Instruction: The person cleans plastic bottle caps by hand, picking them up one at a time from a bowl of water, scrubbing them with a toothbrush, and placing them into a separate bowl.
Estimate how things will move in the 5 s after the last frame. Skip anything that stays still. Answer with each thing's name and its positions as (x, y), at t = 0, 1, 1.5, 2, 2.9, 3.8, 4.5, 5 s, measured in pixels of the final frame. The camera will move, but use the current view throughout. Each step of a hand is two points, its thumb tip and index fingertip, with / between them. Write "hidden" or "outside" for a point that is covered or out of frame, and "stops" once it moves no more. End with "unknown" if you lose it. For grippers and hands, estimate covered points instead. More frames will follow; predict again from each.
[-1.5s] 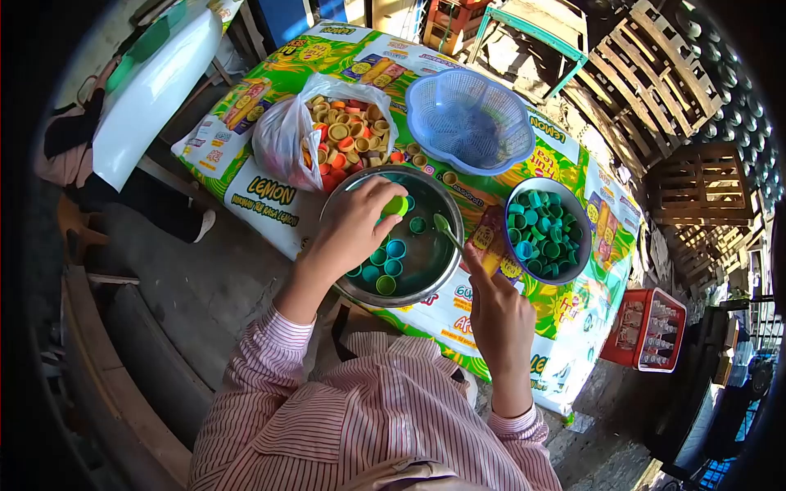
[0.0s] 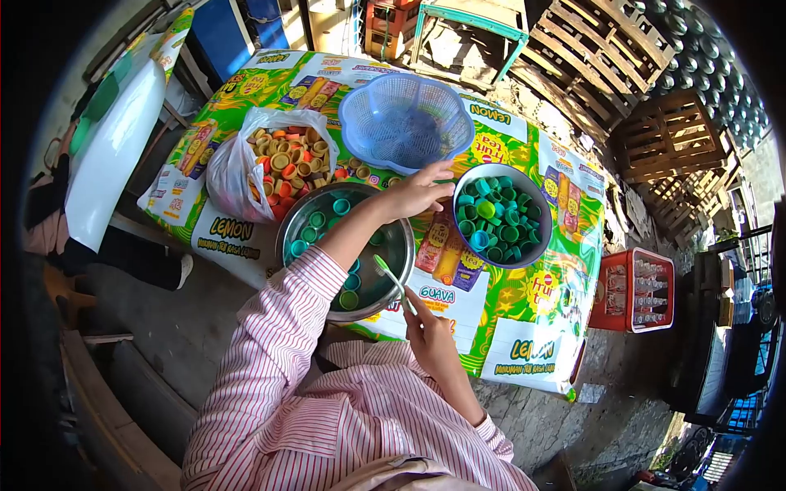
green and white toothbrush: (394, 281) (388, 266) (379, 264) (396, 256) (361, 269) stops
lime green bottle cap: hidden (336, 253) (336, 248) (348, 232) (346, 243) (346, 250) stops
left hand: (450, 183)/(452, 161) (330, 266)/(327, 244) (336, 265)/(325, 232) (342, 246)/(346, 219) (340, 260)/(343, 231) (338, 266)/(344, 238) (336, 270)/(337, 234) (315, 249)/(349, 233)
right hand: (408, 318)/(406, 290) (403, 309)/(401, 274) (397, 315)/(394, 276) (409, 304)/(411, 266) (386, 315)/(379, 277) (383, 317)/(377, 278) (383, 322)/(375, 282) (386, 325)/(372, 286)

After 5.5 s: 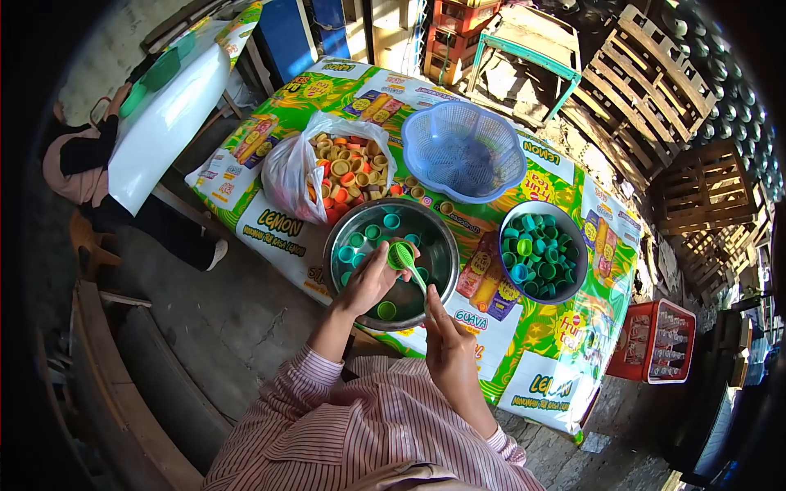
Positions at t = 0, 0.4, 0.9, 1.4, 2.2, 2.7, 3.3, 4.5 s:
green and white toothbrush: (418, 277) (407, 281) (434, 282) (442, 309) (435, 292) (445, 300) (436, 297) (431, 287)
lime green bottle cap: (400, 255) (393, 261) (384, 258) (508, 270) (534, 272) stops
lime green bottle cap: (386, 311) (386, 311) (386, 311) (386, 311) (386, 311) (390, 299) (396, 285) (396, 279)
left hand: (378, 241)/(411, 250) (379, 249)/(402, 263) (384, 268)/(377, 250) (506, 269)/(509, 265) (378, 313)/(394, 299) (394, 309)/(402, 292) (401, 300)/(401, 277) (400, 293)/(365, 216)
right hand: (426, 330)/(432, 287) (423, 326)/(418, 290) (446, 324)/(446, 291) (444, 331)/(449, 310) (440, 329)/(445, 306) (448, 337)/(454, 315) (442, 336)/(448, 310) (434, 331)/(435, 300)

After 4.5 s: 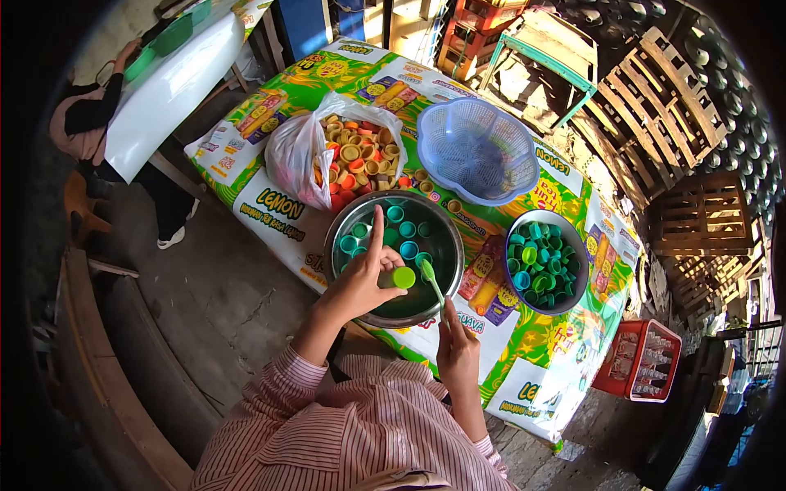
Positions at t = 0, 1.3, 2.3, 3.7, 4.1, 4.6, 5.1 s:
green and white toothbrush: (436, 288) (421, 289) (407, 293) (419, 290) (436, 285) (444, 297) (515, 328)
lime green bottle cap: (403, 277) (395, 267) (394, 266) (397, 268) (389, 263) (396, 257) (518, 269)
left hand: (404, 291)/(378, 208) (387, 272)/(395, 251) (374, 261)/(396, 259) (392, 251)/(394, 274) (390, 272)/(393, 249) (396, 268)/(395, 247) (512, 254)/(515, 268)
right hand: (435, 333)/(440, 303) (428, 329)/(435, 295) (419, 335)/(426, 301) (436, 327)/(434, 296) (449, 323)/(456, 291) (447, 332)/(458, 304) (491, 356)/(501, 338)

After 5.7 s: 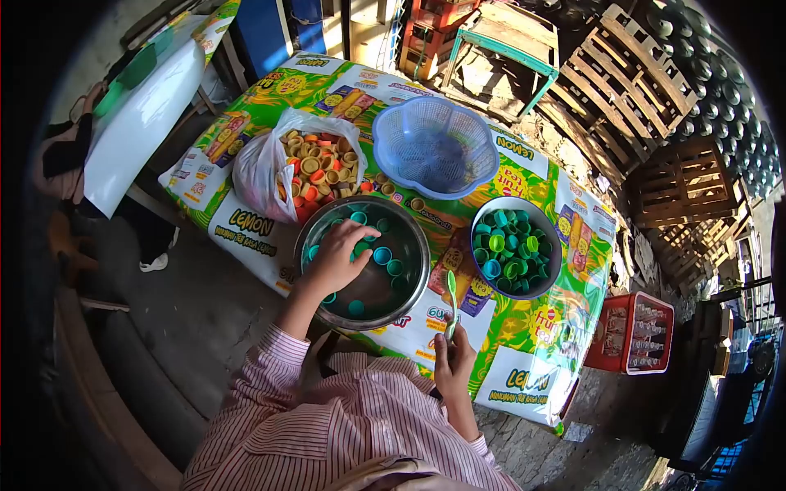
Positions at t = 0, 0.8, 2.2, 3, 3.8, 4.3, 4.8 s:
green and white toothbrush: (453, 304) (449, 300) (402, 277) (404, 278) (388, 284) (380, 286) (398, 283)
teal bottle cap: hidden (384, 263) (374, 266) (367, 266) (367, 266) (361, 272) (355, 270)
left hand: (369, 252)/(376, 234) (380, 275)/(386, 257) (357, 266)/(375, 258) (365, 280)/(357, 230) (359, 265)/(369, 254) (354, 255)/(359, 271) (354, 248)/(359, 275)
right hand: (437, 336)/(444, 321) (434, 333)/(442, 314) (411, 319)/(414, 283) (412, 318)/(416, 285) (405, 322)/(400, 292) (402, 324)/(393, 294) (415, 324)/(411, 291)

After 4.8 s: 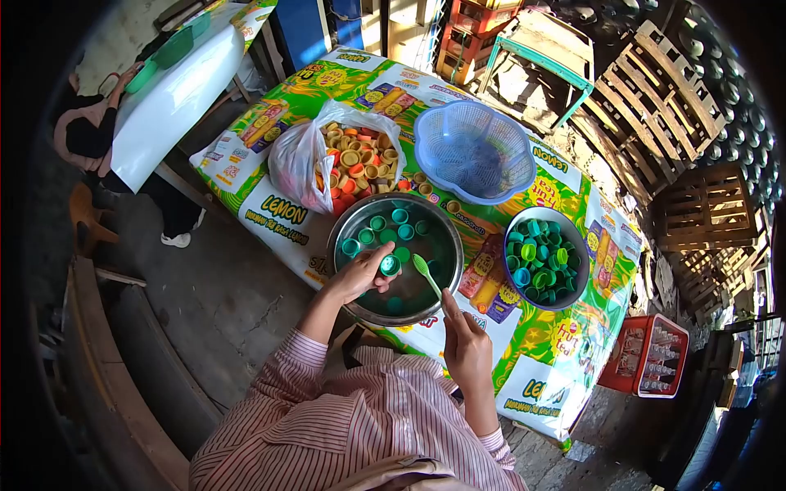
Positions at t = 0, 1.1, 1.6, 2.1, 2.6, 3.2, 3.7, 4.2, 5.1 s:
green and white toothbrush: (432, 282) (427, 298) (428, 282) (458, 286) (434, 291) (430, 293) (432, 292) (428, 302) (584, 244)
teal bottle cap: (389, 265) (415, 261) (409, 266) (409, 262) (395, 273) (396, 276) (393, 275) (400, 268) (570, 255)
left hand: (391, 243)/(393, 271) (408, 270)/(415, 254) (400, 258)/(412, 255) (394, 257)/(411, 244) (395, 280)/(404, 265) (398, 283)/(405, 268) (394, 285)/(400, 270) (398, 277)/(406, 260) (408, 262)/(412, 237)
right hand: (445, 324)/(446, 291) (445, 321)/(424, 300) (448, 321)/(443, 289) (461, 328)/(469, 294) (449, 327)/(453, 298) (447, 329)/(450, 300) (445, 327)/(448, 299) (440, 333)/(445, 308) (560, 253)/(577, 251)

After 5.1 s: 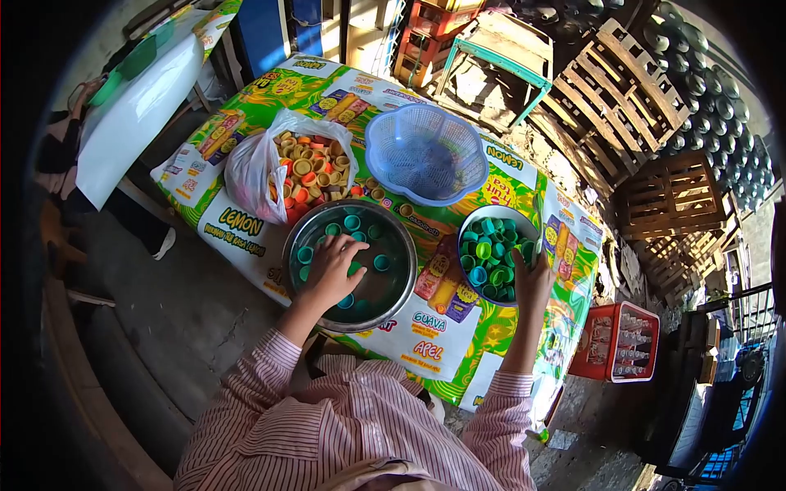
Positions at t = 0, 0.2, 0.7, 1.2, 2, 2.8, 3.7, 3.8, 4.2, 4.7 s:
green and white toothbrush: (539, 239) (514, 229) (455, 285) (399, 288) (406, 284) (378, 287) (376, 283) (377, 281) (373, 289) (375, 287)
left hand: (362, 268)/(365, 243) (379, 273)/(383, 248) (351, 283)/(357, 261) (353, 270)/(363, 251) (367, 274)/(371, 257) (353, 270)/(362, 254) (344, 256)/(358, 268) (347, 255)/(361, 263) (351, 262)/(367, 258) (343, 251)/(351, 281)
right hand: (515, 250)/(533, 246) (484, 262)/(518, 240) (431, 319)/(448, 305) (408, 323)/(412, 296) (413, 324)/(417, 294) (392, 327)/(391, 294) (398, 322)/(389, 290) (396, 322)/(390, 289) (382, 333)/(383, 298) (401, 324)/(389, 291)

